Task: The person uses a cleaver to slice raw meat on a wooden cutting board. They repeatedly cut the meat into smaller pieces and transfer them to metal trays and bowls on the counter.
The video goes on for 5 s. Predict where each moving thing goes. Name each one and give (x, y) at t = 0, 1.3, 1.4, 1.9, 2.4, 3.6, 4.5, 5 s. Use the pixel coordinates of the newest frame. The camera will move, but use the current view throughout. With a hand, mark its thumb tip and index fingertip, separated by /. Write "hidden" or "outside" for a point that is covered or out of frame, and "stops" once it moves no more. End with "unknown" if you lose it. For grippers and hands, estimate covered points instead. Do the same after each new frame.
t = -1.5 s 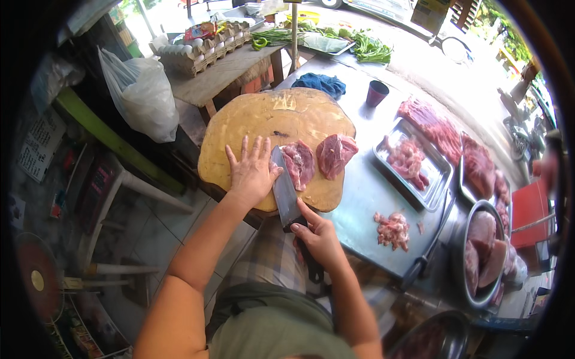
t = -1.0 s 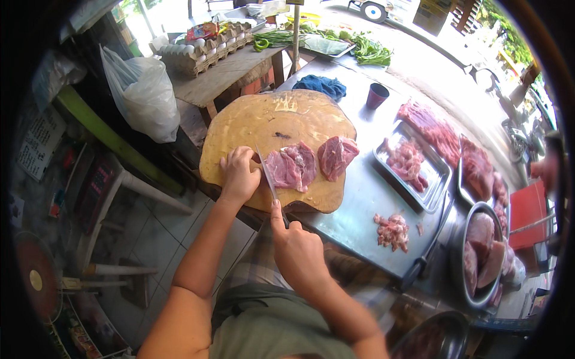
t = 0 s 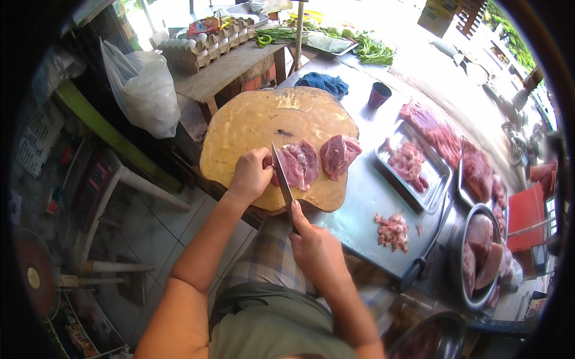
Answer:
large black-handled knife: (285, 187) (289, 163) (284, 150) (326, 188) (310, 190) (280, 159) (356, 248) (363, 261)
thin slice of raw meat: (282, 168) (287, 166) (286, 165) (294, 166) (292, 173) (275, 180) (286, 169) hidden
left hand: (269, 166)/(268, 163) (282, 167)/(281, 165) (280, 170)/(278, 168) (288, 171)/(294, 166) (293, 169)/(295, 166) (266, 170)/(268, 165) (295, 165)/(303, 153) (360, 130)/(366, 122)
right hand: (294, 235)/(296, 203) (301, 211)/(299, 181) (295, 199)/(293, 168) (334, 234)/(337, 198) (320, 236)/(321, 201) (294, 190)/(288, 164) (347, 284)/(368, 258) (354, 291)/(371, 267)

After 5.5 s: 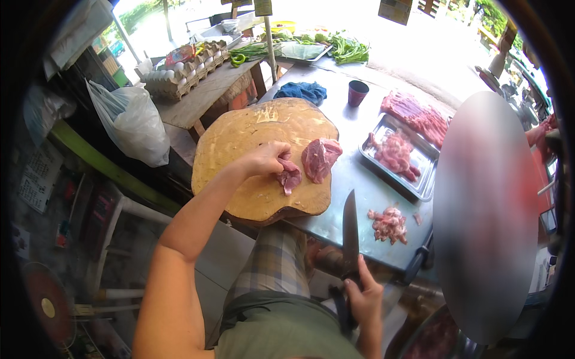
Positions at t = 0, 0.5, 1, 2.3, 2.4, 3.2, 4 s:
large black-handled knife: (350, 245) (343, 247) (322, 218) (284, 197) (284, 196) (277, 186) (284, 207)
flat piece of raw meat: (289, 177) (299, 167) (277, 182) (270, 186) (271, 186) hidden (272, 172)
left hand: (282, 170)/(283, 162) (291, 164)/(301, 161) (260, 162)/(257, 151) (277, 174)/(259, 151) (277, 175)/(259, 151) unknown
right hand: (347, 282)/(360, 254) (345, 278)/(353, 251) (325, 258)/(334, 225) (286, 226)/(292, 200) (286, 226)/(292, 200) (278, 213)/(285, 189) (289, 225)/(289, 200)

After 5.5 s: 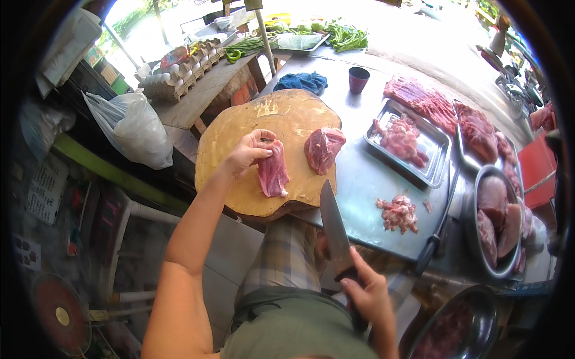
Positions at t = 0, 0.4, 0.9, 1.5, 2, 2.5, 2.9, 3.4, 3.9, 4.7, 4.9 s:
large black-handled knife: (337, 238) (329, 223) (274, 201) (257, 175) (279, 194) (263, 168) (283, 182) (297, 178) (280, 157) (361, 205) (374, 206)
flat piece of raw meat: (272, 169) (275, 181) (277, 179) (280, 176) (282, 176) (281, 175) (286, 174) (284, 175) (286, 173) (296, 147) (297, 160)
left hand: (270, 151)/(274, 139) (246, 182)/(257, 180) (259, 190)/(260, 187) (259, 193)/(259, 189) (263, 187)/(261, 182) (262, 187)/(261, 184) (274, 184)/(274, 177) (279, 176)/(282, 168) (283, 182)/(289, 168) (302, 157)/(300, 131) (300, 165)/(305, 153)
right hand: (343, 283)/(350, 248) (337, 272)/(341, 234) (302, 251)/(293, 218) (282, 214)/(273, 187) (308, 238)/(298, 207) (292, 215)/(283, 184) (308, 228)/(298, 198) (321, 225)/(314, 193) (300, 198)/(294, 171) (360, 256)/(372, 225) (369, 255)/(383, 226)

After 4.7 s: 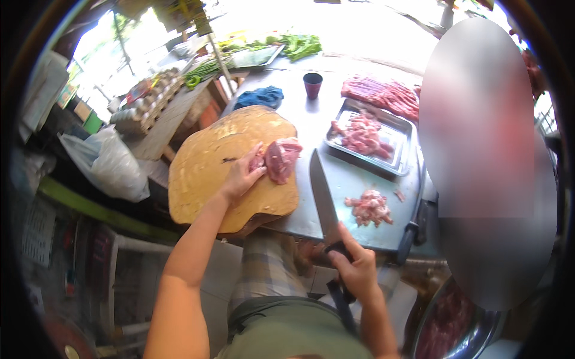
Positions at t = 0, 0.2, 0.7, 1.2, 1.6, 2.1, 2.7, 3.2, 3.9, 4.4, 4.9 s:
large black-handled knife: (325, 206) (339, 205) (379, 219) (393, 230) (350, 218) (325, 206) (258, 167) (258, 182) (258, 216) (268, 196) (250, 195)
flat piece of raw meat: (258, 162) (260, 174) (293, 102) hidden hidden hidden hidden hidden hidden hidden hidden
thick chunk of raw meat: (282, 159) (282, 159) (282, 159) (287, 161) (288, 158) (254, 177) (252, 177) (253, 177) (265, 173) (233, 180) (233, 180)
left hand: (265, 170)/(260, 146) (264, 178)/(267, 166) (307, 98)/(302, 91) (297, 136)/(288, 128) (287, 156)/(276, 142) (226, 157)/(217, 148) (259, 168)/(235, 150) (257, 169)/(232, 149) (244, 165)/(227, 147) (236, 173)/(235, 173) (244, 174)/(240, 173)
right hand: (333, 255)/(340, 224) (342, 253)/(351, 223) (374, 259)/(388, 231) (385, 266)/(398, 240) (348, 264)/(362, 233) (326, 242)/(336, 211) (259, 195)/(267, 170) (265, 213)/(270, 186) (272, 256)/(271, 222) (283, 237)/(283, 204) (265, 237)/(266, 204)

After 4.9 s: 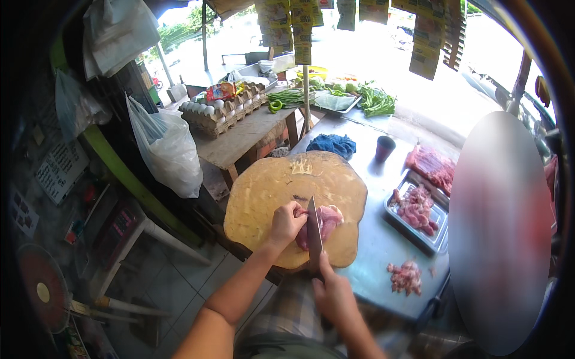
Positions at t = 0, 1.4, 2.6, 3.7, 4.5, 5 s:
large black-handled knife: (314, 239) (306, 231) (331, 231) (294, 248) (287, 243) (278, 247)
small strip of raw meat: (304, 230) (273, 216) (293, 233) (285, 232) (280, 234) (279, 234)
left hand: (307, 215)/(302, 213) (273, 209)/(273, 197) (294, 222)/(301, 217) (285, 239)/(285, 234) (278, 241)/(279, 237) (267, 242)/(265, 239)
right hand: (316, 281)/(326, 251) (317, 273)/(317, 244) (343, 269)/(343, 237) (319, 293)/(311, 263) (311, 283)/(303, 253) (305, 290)/(295, 259)

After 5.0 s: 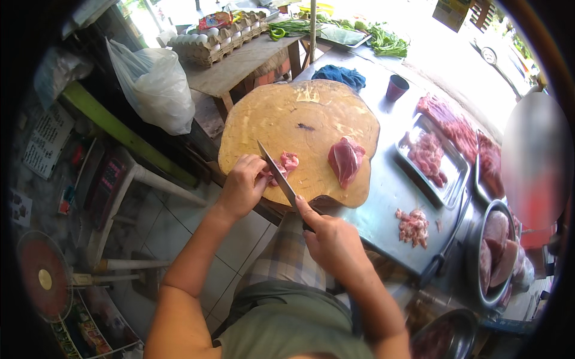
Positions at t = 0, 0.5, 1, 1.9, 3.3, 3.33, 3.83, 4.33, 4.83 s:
large black-handled knife: (281, 181) (265, 154) (345, 191) (420, 254) (353, 174) (353, 178) (346, 156) (344, 200) (333, 177)
thick chunk of raw meat: (346, 161) (346, 161) (346, 161) (346, 161) (344, 159) (344, 159) (345, 145) (347, 153) (335, 158)
small strip of raw meat: (281, 167) (285, 164) (286, 162) (437, 149) hidden hidden hidden hidden hidden
left hand: (268, 176)/(266, 173) (269, 182)/(268, 177) (282, 169)/(278, 145) (447, 150)/(445, 146) (343, 149)/(320, 125) (342, 149)/(321, 124) (339, 146)/(320, 124) (343, 150)/(323, 123) (313, 148)/(305, 135)
right hand: (312, 233)/(302, 196) (291, 202)/(280, 171) (349, 251)/(360, 214) (402, 290)/(422, 269) (354, 208)/(361, 179) (355, 213)/(363, 184) (353, 183)/(352, 158) (349, 225)/(350, 196) (344, 236)/(343, 198)

